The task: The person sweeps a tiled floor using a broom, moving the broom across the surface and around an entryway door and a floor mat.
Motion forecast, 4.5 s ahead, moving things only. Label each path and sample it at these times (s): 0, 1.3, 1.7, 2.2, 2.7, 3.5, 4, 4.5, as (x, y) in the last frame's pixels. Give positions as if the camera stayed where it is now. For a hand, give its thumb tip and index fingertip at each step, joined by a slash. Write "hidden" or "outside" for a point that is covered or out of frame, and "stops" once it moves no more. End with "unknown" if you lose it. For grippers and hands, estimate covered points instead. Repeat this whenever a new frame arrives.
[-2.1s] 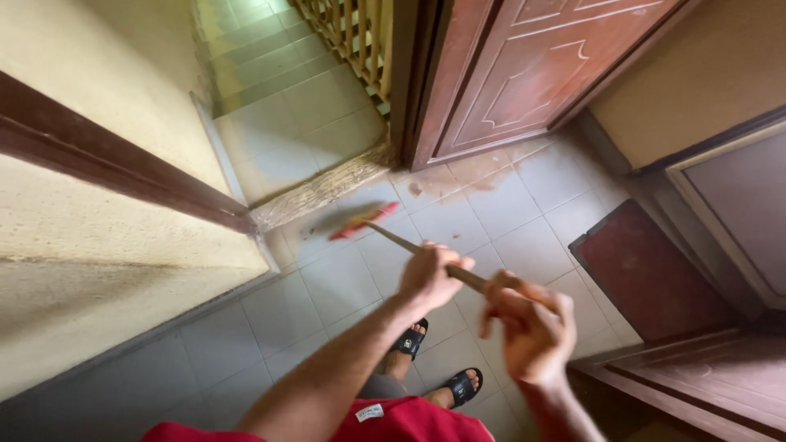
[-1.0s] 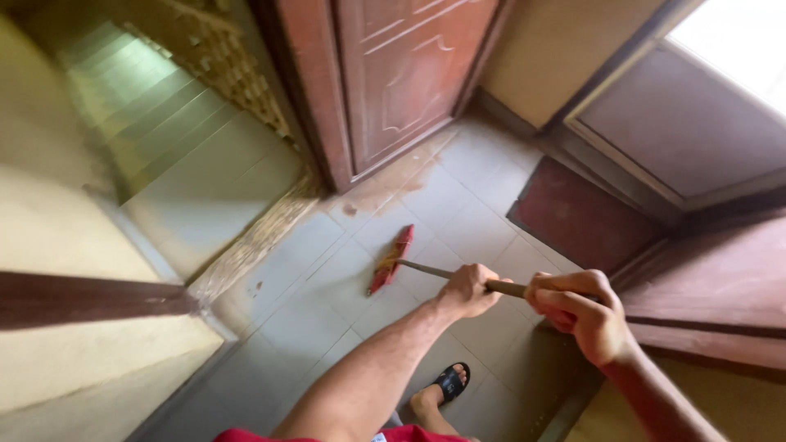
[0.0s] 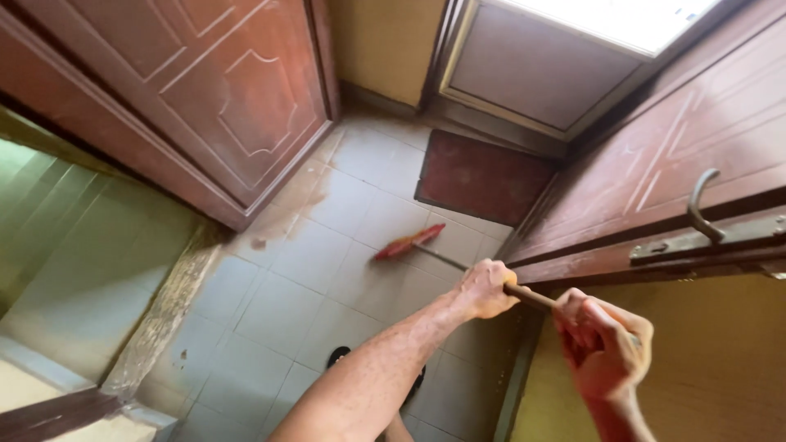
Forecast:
red broom with wooden handle: (458, 265) (447, 282) (469, 257) (421, 339) (423, 340) (402, 352) (409, 330) (444, 176)
left hand: (519, 298)/(514, 287) (482, 356)/(478, 345) (463, 330)/(490, 305) (411, 414)/(424, 403) (438, 390)/(436, 384) (410, 400)/(416, 382) (433, 372)/(438, 355) (464, 233)/(469, 208)
right hand: (597, 308)/(599, 347) (518, 384)/(490, 416) (502, 324)/(484, 344) outside outside outside (486, 435)/outside (494, 230)/(477, 253)

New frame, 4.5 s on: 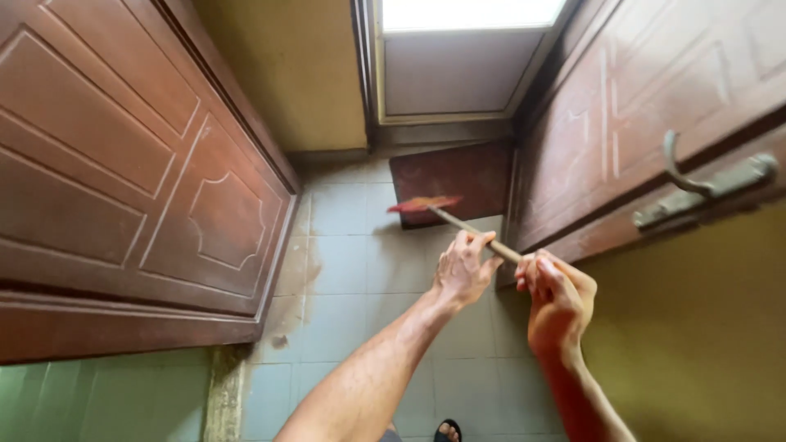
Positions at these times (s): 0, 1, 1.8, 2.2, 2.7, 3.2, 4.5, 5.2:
red broom with wooden handle: (462, 225) (389, 113) (415, 220) (425, 177) (433, 169) (451, 221) (480, 229) (472, 202)
dark red floor mat: (452, 182) (452, 182) (452, 182) (452, 182) (452, 182) (452, 182) (446, 148) (446, 129)
left hand: (500, 261)/(492, 235) (404, 155)/(401, 129) (443, 257)/(445, 254) (464, 214)/(463, 207) (463, 209)/(463, 195) (486, 262)/(485, 250) (515, 285)/(517, 275) (514, 248)/(507, 244)
right hand: (547, 264)/(543, 292) (399, 132)/(401, 146) (478, 268)/(477, 281) (510, 194)/(504, 216) (482, 196)/(471, 211) (545, 258)/(536, 284) (585, 318)/(583, 344) (558, 266)/(549, 279)

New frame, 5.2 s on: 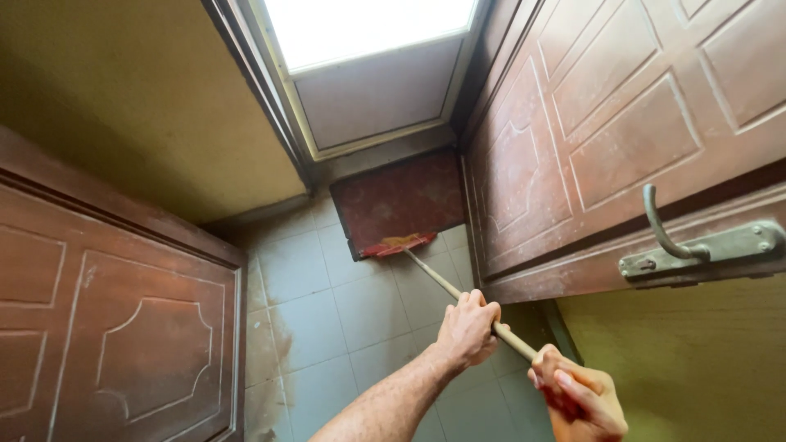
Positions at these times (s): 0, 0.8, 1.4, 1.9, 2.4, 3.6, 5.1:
red broom with wooden handle: (447, 286) (488, 183) (492, 194) (503, 243) (488, 175) (356, 123) (357, 181)
left hand: (504, 329)/(495, 323) (509, 246)/(506, 200) (506, 250)/(511, 214) (530, 291)/(533, 275) (510, 227)/(507, 186) (384, 184)/(368, 169) (395, 215)/(388, 217)
right hand: (568, 379)/(560, 395) (551, 204)/(552, 230) (549, 212)/(547, 239) (615, 292)/(615, 327) (584, 203)/(584, 231) (394, 161)/(393, 174) (397, 228)/(393, 240)

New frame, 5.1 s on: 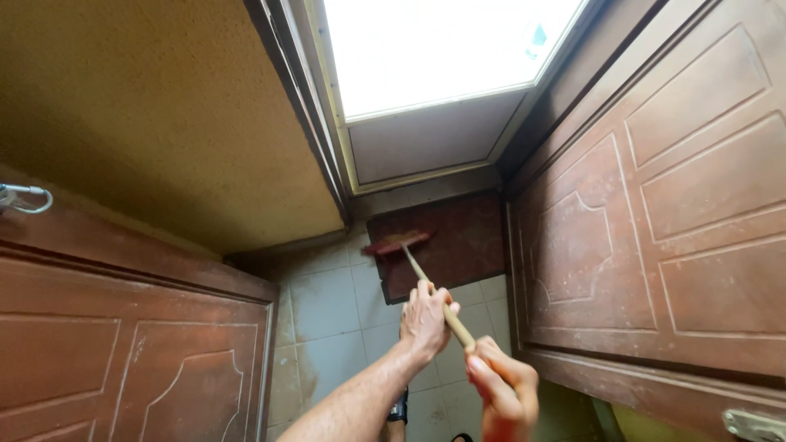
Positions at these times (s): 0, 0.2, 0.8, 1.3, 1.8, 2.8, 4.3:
red broom with wooden handle: (421, 275) (431, 297) (432, 263) (458, 341) (503, 423) outside outside
left hand: (457, 308)/(447, 307) (473, 332)/(462, 330) (480, 296)/(466, 296) (507, 374)/(493, 369) outside/(546, 437) outside outside
right hand: (476, 362)/(470, 373) (507, 393)/(501, 406) (503, 342)/(495, 359) (537, 440)/outside outside outside outside

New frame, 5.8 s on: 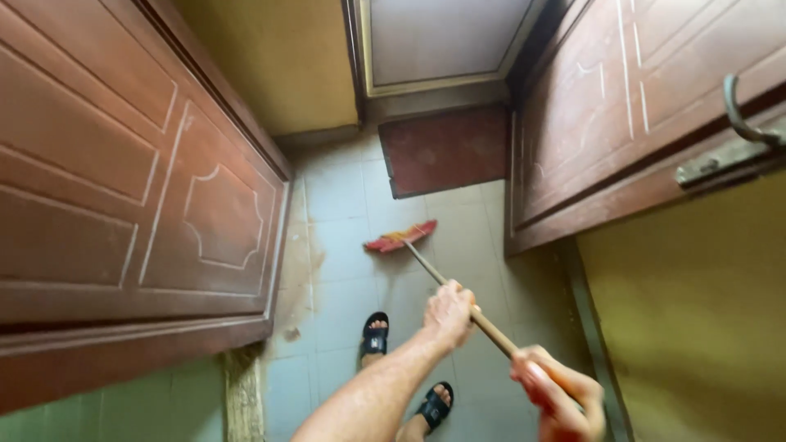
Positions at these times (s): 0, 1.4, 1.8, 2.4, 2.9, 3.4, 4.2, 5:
red broom with wooden handle: (434, 273) (550, 318) (557, 344) (563, 225) (585, 273) (645, 244) (726, 261) (702, 265)
brown paneled door with lever handle: (626, 92) (626, 92) (626, 92) (626, 92) (626, 92) (613, 37) (593, 31) outside
left hand: (477, 313)/(469, 308) (576, 363)/(575, 346) (586, 380)/(581, 364) (587, 273)/(589, 250) (631, 208)/(643, 189) (639, 176)/(667, 142) (625, 159)/(627, 152) (561, 100)/(574, 57)
right hand: (538, 373)/(520, 374) (661, 422)/outside outside (645, 274)/(641, 297) (670, 329)/(672, 362) (736, 272)/(731, 312) outside/(765, 266) outside/(757, 270)

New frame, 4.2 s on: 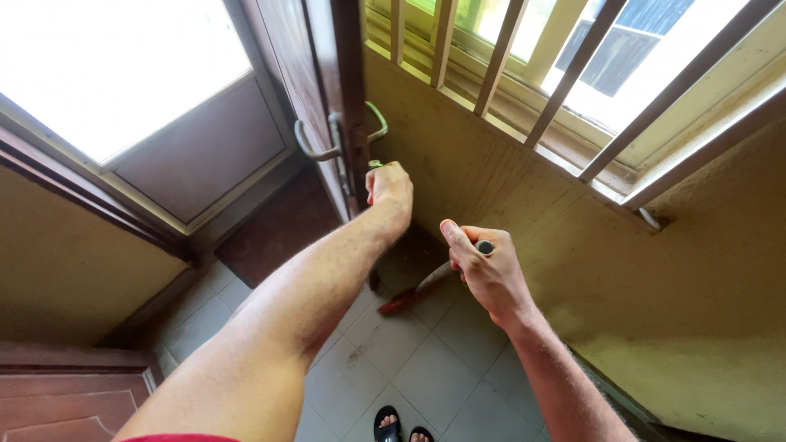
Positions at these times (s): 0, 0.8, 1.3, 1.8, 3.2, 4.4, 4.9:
red broom with wooden handle: (434, 277) (427, 288) (352, 302) (348, 269) (400, 201) (427, 253) (382, 247)
brown paneled door with lever handle: (325, 117) (211, 141) (157, 184) (185, 186) stops
left hand: (380, 207)/(381, 200) (274, 212)/(258, 180) (174, 270)/(150, 252) (308, 282)/(291, 262) (416, 275)/(386, 251) (463, 278)/(446, 250) (417, 270)/(404, 268)
right hand: (447, 222)/(461, 263) (453, 230)/(461, 268) (378, 247)/(389, 284) (384, 233)/(395, 264) (434, 201)/(447, 216) (527, 269)/(538, 288) (461, 310)/(467, 313)

